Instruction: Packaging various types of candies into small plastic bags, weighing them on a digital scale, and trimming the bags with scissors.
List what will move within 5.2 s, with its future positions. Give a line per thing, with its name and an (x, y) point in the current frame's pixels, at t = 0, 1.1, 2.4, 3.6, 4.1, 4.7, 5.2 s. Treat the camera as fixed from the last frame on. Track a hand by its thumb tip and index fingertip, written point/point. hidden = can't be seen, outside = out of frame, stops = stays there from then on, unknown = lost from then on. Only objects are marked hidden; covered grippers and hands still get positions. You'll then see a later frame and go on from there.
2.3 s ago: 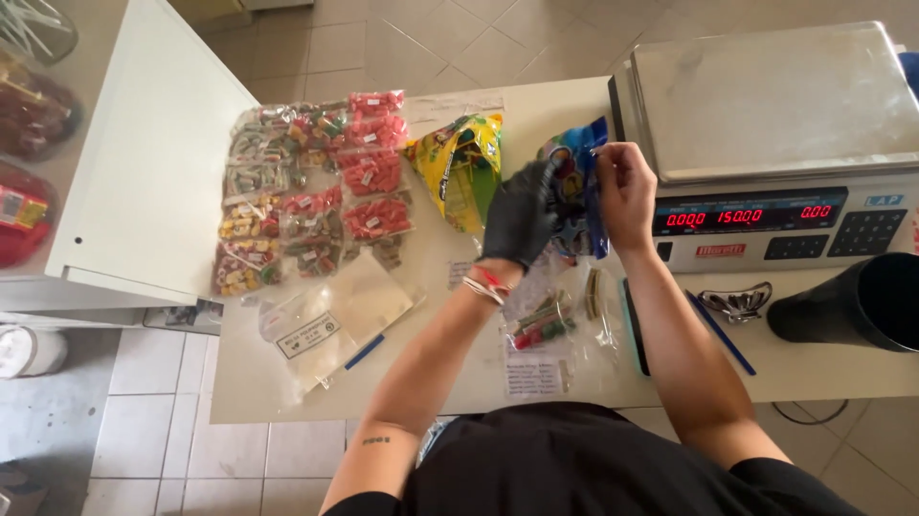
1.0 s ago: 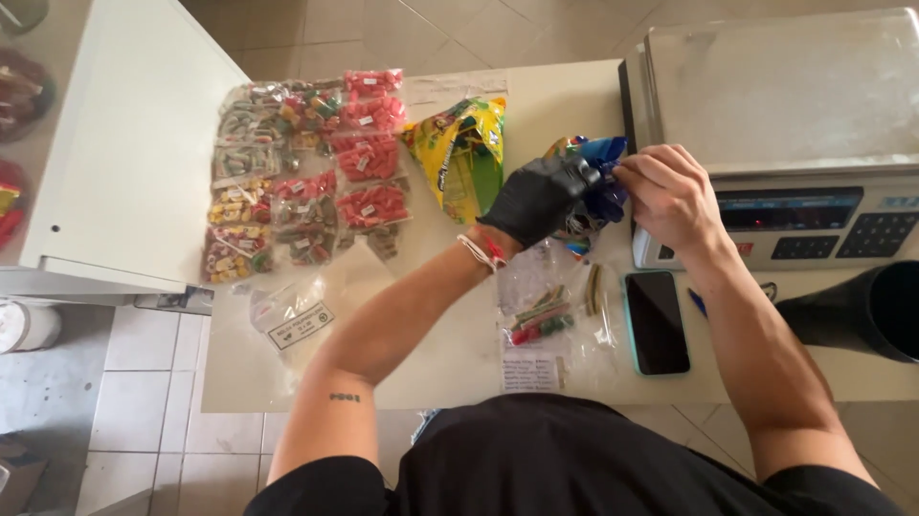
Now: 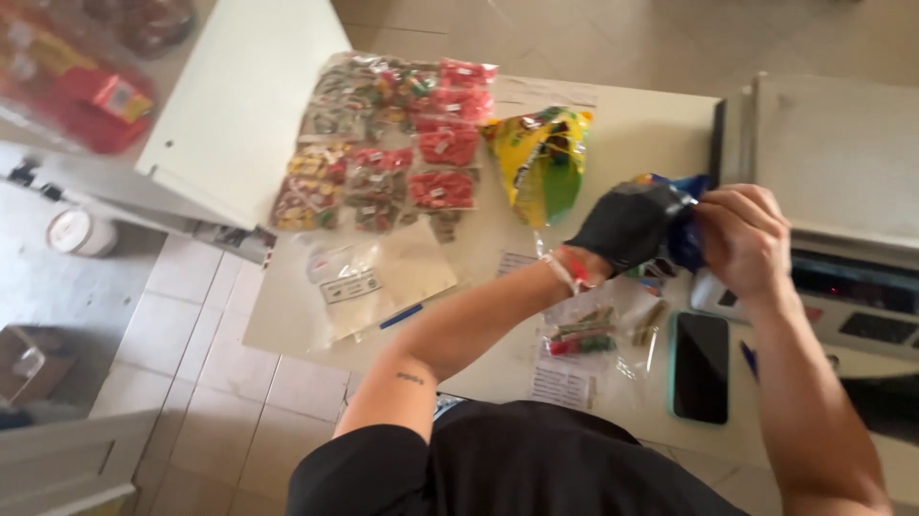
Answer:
blue candy bag: (678, 229) (670, 218) (670, 223) (690, 212) stops
yellow and green candy bag: (541, 161) (541, 161) (541, 161) (387, 314) (135, 254) outside outside
left hand: (671, 223)/(681, 206) (712, 108)/(702, 142) (678, 201)/(678, 198) (298, 323)/(309, 246) (27, 348)/outside outside outside
right hand: (698, 210)/(693, 210) (736, 213)/(743, 225) (750, 185)/(737, 185) (418, 312)/(392, 289) (137, 345)/(145, 279) outside (149, 327)/(153, 309)

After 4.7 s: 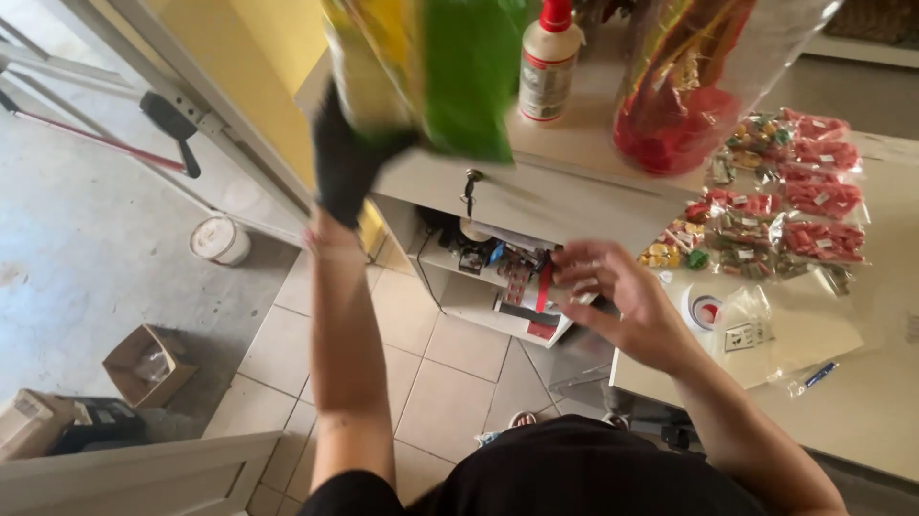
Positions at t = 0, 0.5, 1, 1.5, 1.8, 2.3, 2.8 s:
yellow and green candy bag: (428, 72) (422, 59) (447, 40) stops
left hand: (427, 137)/(368, 74) (401, 77)/(341, 26) (584, 313)/(583, 298) outside outside outside outside
right hand: (565, 310)/(566, 253) (657, 375)/(650, 355) (735, 417)/(725, 400) outside outside outside outside

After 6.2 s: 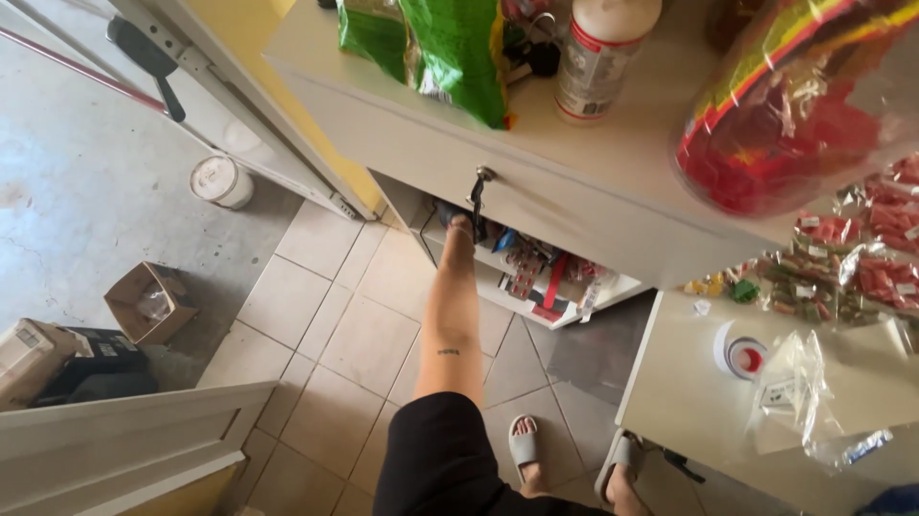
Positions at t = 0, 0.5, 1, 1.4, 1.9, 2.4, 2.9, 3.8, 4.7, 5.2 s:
black-handled scissors: hidden (445, 223) (645, 509) outside outside outside outside outside outside outside
left hand: (473, 182)/(450, 177) (441, 221)/(434, 230) outside outside outside outside outside outside outside outside

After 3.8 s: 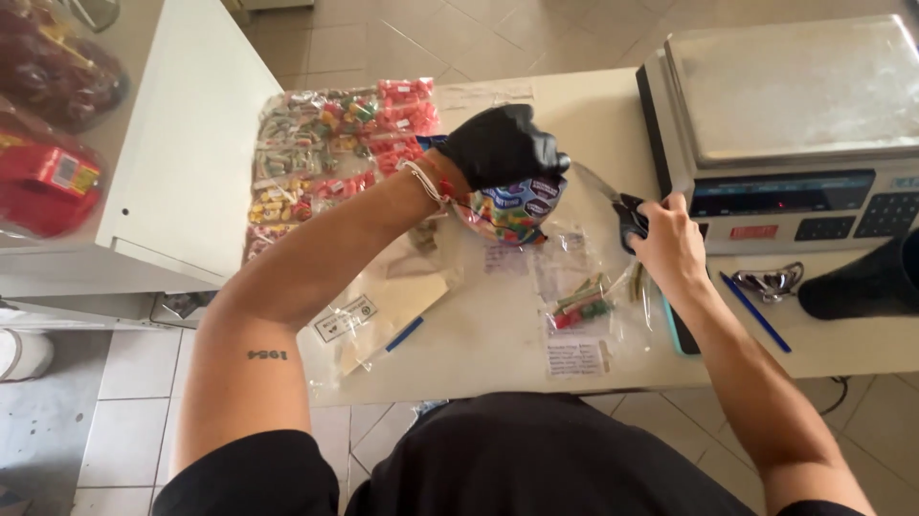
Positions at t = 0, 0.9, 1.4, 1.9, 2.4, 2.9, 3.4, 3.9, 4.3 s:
blue candy bag: (510, 201) (507, 199) (511, 197) (509, 195) (507, 194) (514, 195) (501, 183) stops
black-handled scissors: (617, 204) (612, 187) (575, 170) (553, 171) (523, 161) (535, 151) (507, 149) (532, 165) (583, 167)
blue strip of bag top: hidden hidden hidden hidden hidden hidden (492, 96) (556, 89) (560, 157)
left hand: (566, 184)/(544, 163) (564, 155)/(559, 159) (562, 156)/(557, 160) (567, 147)/(559, 142) (582, 134)/(571, 123) (581, 116)/(567, 114) (487, 43)/(483, 52) (557, 12)/outside (536, 137)/(558, 112)
right hand: (636, 241)/(642, 217) (612, 247)/(660, 225) (582, 226)/(629, 214) (554, 216)/(593, 200) (509, 205)/(544, 159) (521, 185)/(532, 158) (533, 187)/(524, 169) (549, 220)/(546, 191) (563, 227)/(580, 215)

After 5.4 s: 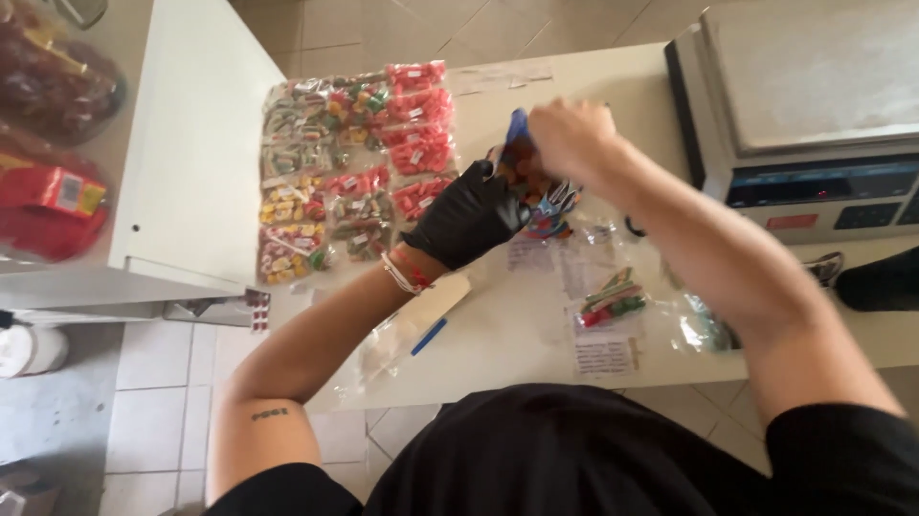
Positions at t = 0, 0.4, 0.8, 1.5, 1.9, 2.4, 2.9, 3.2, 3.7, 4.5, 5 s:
blue candy bag: (534, 179) (522, 104) (499, 149) (511, 166) stops
small clear bag with mixed candies: (607, 291) (607, 291) (607, 291) (607, 291) (607, 291) (607, 291) (562, 313) (549, 310) (585, 292) (576, 263) (570, 266)
left hand: (516, 190)/(506, 202) (498, 146)/(498, 125) (511, 190)/(512, 170) (483, 225)/(503, 210) (477, 240)/(486, 234) (591, 281)/(595, 272) (572, 338)/(558, 319) (546, 339)/(530, 321) (561, 297)/(573, 264) (504, 219)/(499, 200) (516, 217)/(495, 186)
right hand: (555, 145)/(550, 146) (547, 31)/(540, 30) (526, 141)/(525, 135) (626, 228)/(617, 219) (602, 212)/(589, 219) (649, 288)/(605, 281) (580, 339)/(574, 343) (595, 328)/(551, 306) (597, 311)/(576, 296) (615, 262)/(587, 232) (600, 271)/(570, 238)

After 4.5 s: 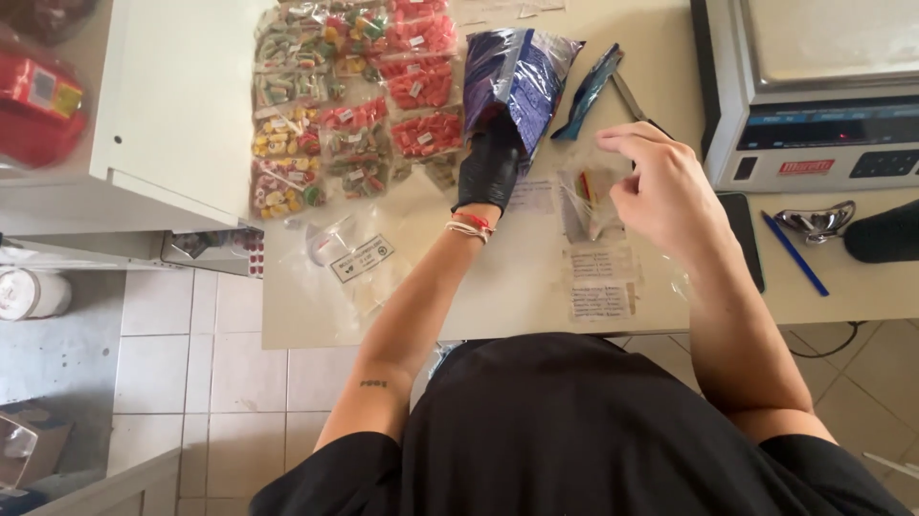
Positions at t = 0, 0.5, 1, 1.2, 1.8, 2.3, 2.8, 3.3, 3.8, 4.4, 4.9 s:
small clear bag with mixed candies: (586, 198) (580, 201) (581, 202) (582, 200) (576, 208) (585, 209) (576, 196) (584, 184) stops
left hand: (512, 156)/(507, 135) (524, 159)/(504, 124) (528, 154)/(520, 149) (509, 138)/(504, 141) (583, 173)/(571, 161) (586, 162)/(583, 140) (597, 123)/(598, 114) (509, 146)/(502, 142) (498, 154)/(481, 144) (487, 153)/(470, 137) (489, 155)/(481, 146)
right hand: (630, 185)/(602, 154) (613, 194)/(583, 160) (622, 194)/(592, 161) (619, 194)/(588, 162) (584, 202)/(565, 149) (609, 192)/(576, 138) (608, 186)/(587, 126) (627, 182)/(602, 117) (630, 174)/(603, 110) stops

